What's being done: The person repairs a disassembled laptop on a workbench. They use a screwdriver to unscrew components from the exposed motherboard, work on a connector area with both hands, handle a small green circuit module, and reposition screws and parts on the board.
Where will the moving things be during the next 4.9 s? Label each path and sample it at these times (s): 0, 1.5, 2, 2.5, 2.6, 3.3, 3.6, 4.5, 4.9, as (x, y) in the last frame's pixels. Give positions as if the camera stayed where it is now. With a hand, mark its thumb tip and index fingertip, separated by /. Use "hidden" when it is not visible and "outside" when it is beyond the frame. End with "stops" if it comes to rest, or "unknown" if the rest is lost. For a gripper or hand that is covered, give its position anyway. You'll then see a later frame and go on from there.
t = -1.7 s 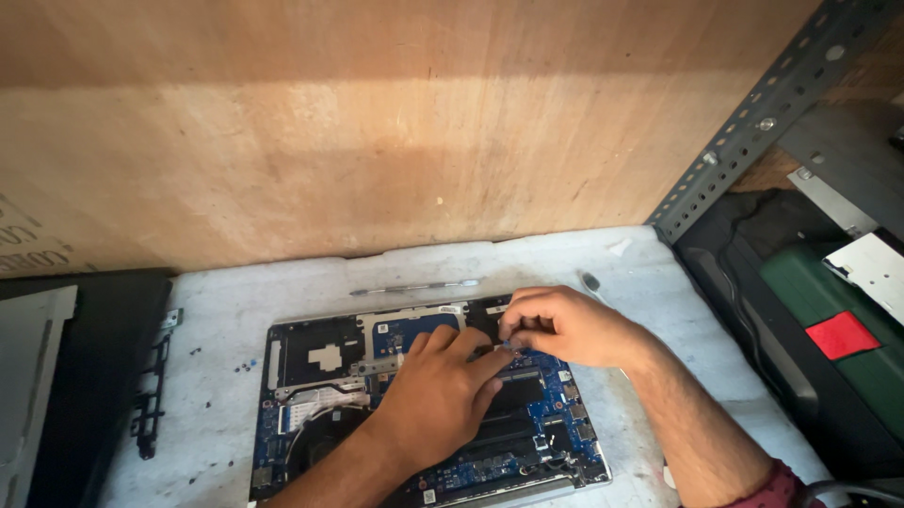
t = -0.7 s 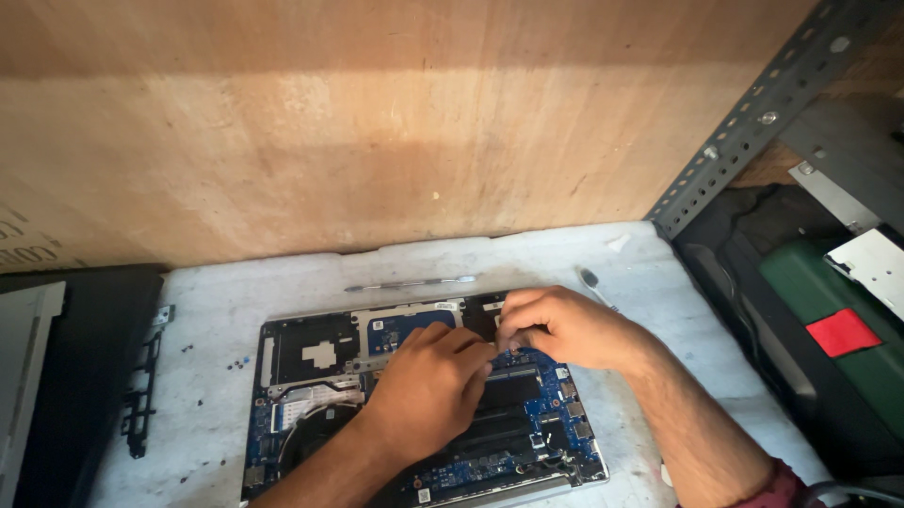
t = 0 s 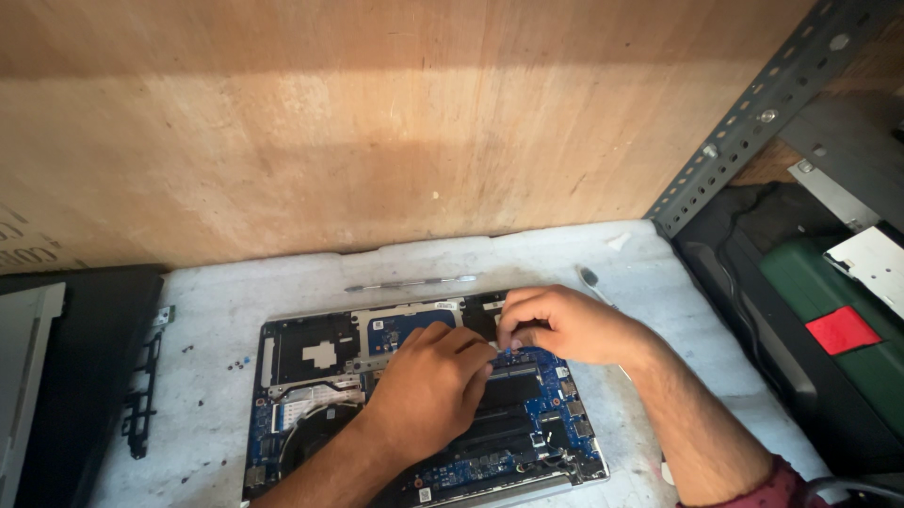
left hand: (485, 375)/(490, 361) (484, 376)/(491, 361) (484, 376)/(491, 361) (485, 376)/(492, 361) (486, 376)/(491, 361) (485, 376)/(492, 359) (486, 377)/(493, 360) (492, 391)/(506, 358) (488, 382)/(490, 364)

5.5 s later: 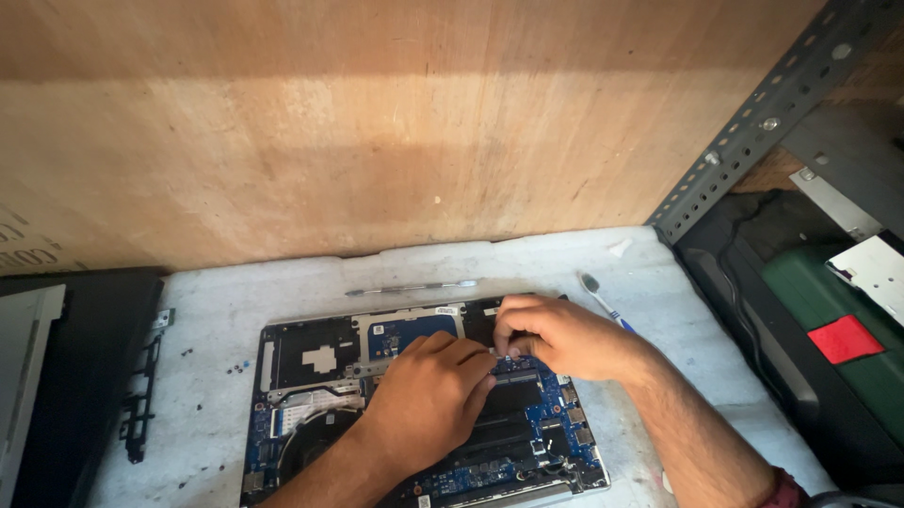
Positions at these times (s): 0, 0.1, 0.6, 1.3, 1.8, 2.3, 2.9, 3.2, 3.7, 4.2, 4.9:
left hand: (489, 389)/(488, 373) (489, 389)/(488, 373) (488, 390)/(489, 372) (493, 399)/(513, 358) (500, 399)/(509, 357) (492, 382)/(495, 355) (491, 383)/(494, 356) (491, 385)/(495, 360) (490, 385)/(496, 362) (493, 396)/(509, 358) (488, 386)/(497, 362)

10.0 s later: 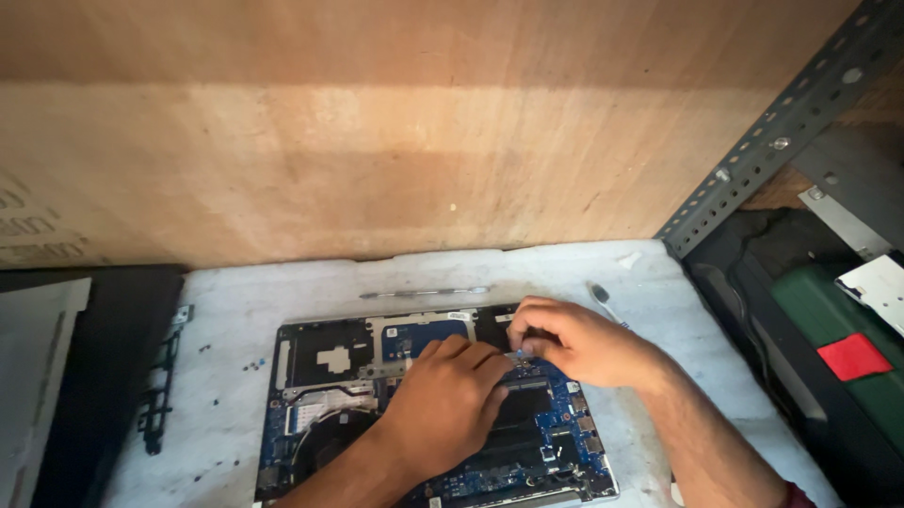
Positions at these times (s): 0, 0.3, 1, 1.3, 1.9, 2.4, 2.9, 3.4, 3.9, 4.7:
left hand: (500, 398)/(509, 370) (497, 367)/(499, 337) (335, 370)/(350, 350) (388, 423)/(404, 397) (386, 427)/(401, 406) (395, 432)/(392, 434) (391, 437)/(395, 440) (382, 445)/(404, 438) (375, 446)/(397, 442) (377, 453)/(390, 449)
right hand: (525, 350)/(520, 347) (535, 324)/(523, 319) (518, 329)/(510, 319) (516, 329)/(507, 319) (505, 355)/(495, 346) (476, 405)/(464, 394) (445, 445)/(424, 437) stops

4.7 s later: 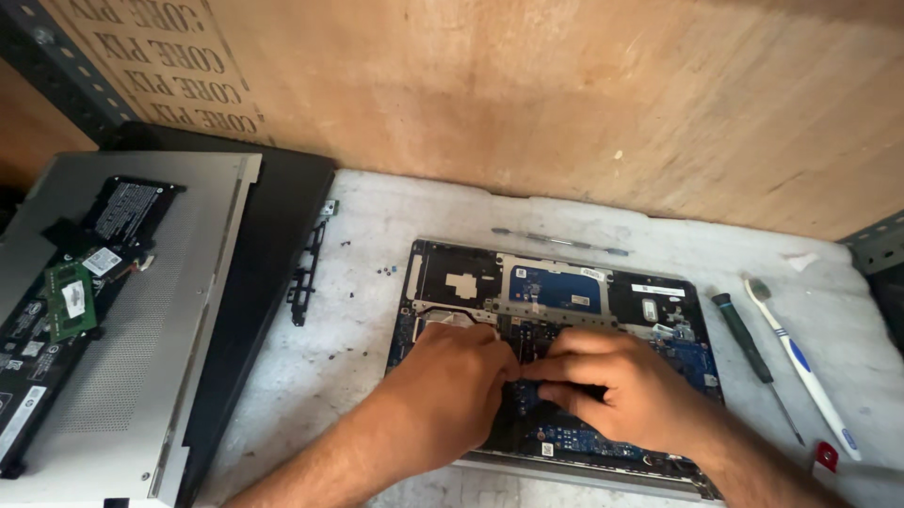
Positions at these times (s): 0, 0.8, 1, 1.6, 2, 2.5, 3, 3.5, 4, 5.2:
left hand: (492, 384)/(505, 385) (492, 388)/(507, 390) (490, 383)/(503, 384) (491, 371)/(503, 370) (490, 375)/(507, 374) (498, 398)/(510, 397) (488, 381)/(504, 381) (497, 408)/(506, 399) (493, 398)/(506, 388) (498, 372)/(507, 374)
right hand: (548, 401)/(528, 378) (532, 390)/(535, 373) (528, 394)/(533, 378) (535, 382)/(533, 369) (533, 378)/(528, 367) (538, 380)/(530, 372) (535, 380)/(528, 370) (536, 381)/(531, 372) (536, 382)/(537, 373) (543, 365)/(543, 360)

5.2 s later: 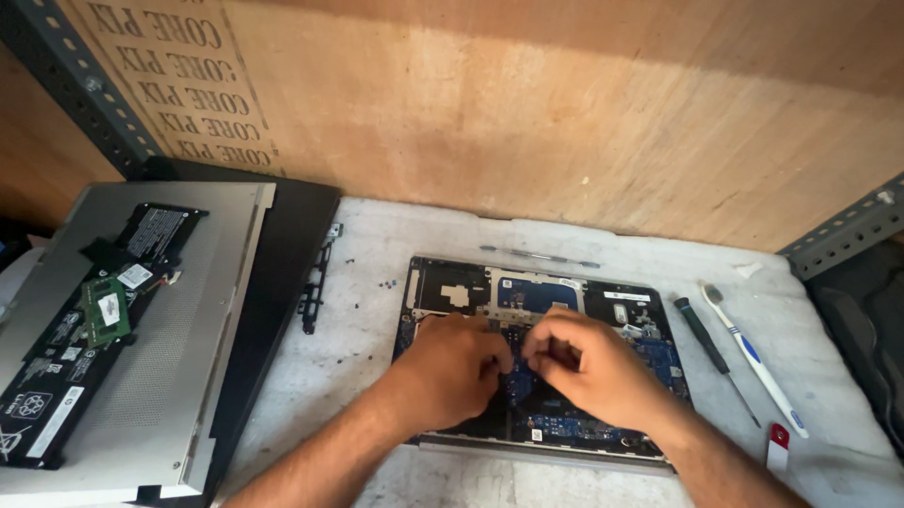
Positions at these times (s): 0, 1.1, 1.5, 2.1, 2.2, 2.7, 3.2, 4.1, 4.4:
left hand: (490, 372)/(498, 373) (495, 395)/(506, 388) (490, 414)/(498, 397) (490, 399)/(499, 391) (492, 399)/(500, 393) (490, 395)/(500, 389) (485, 351)/(483, 346) (490, 376)/(482, 364) (489, 377)/(481, 365)
right hand: (530, 365)/(530, 361) (529, 388)/(527, 376) (524, 390)/(522, 374) (522, 385)/(523, 373) (523, 386)/(522, 374) (520, 385)/(514, 373) (526, 381)/(519, 370) (519, 377)/(513, 374) (523, 380)/(513, 374)

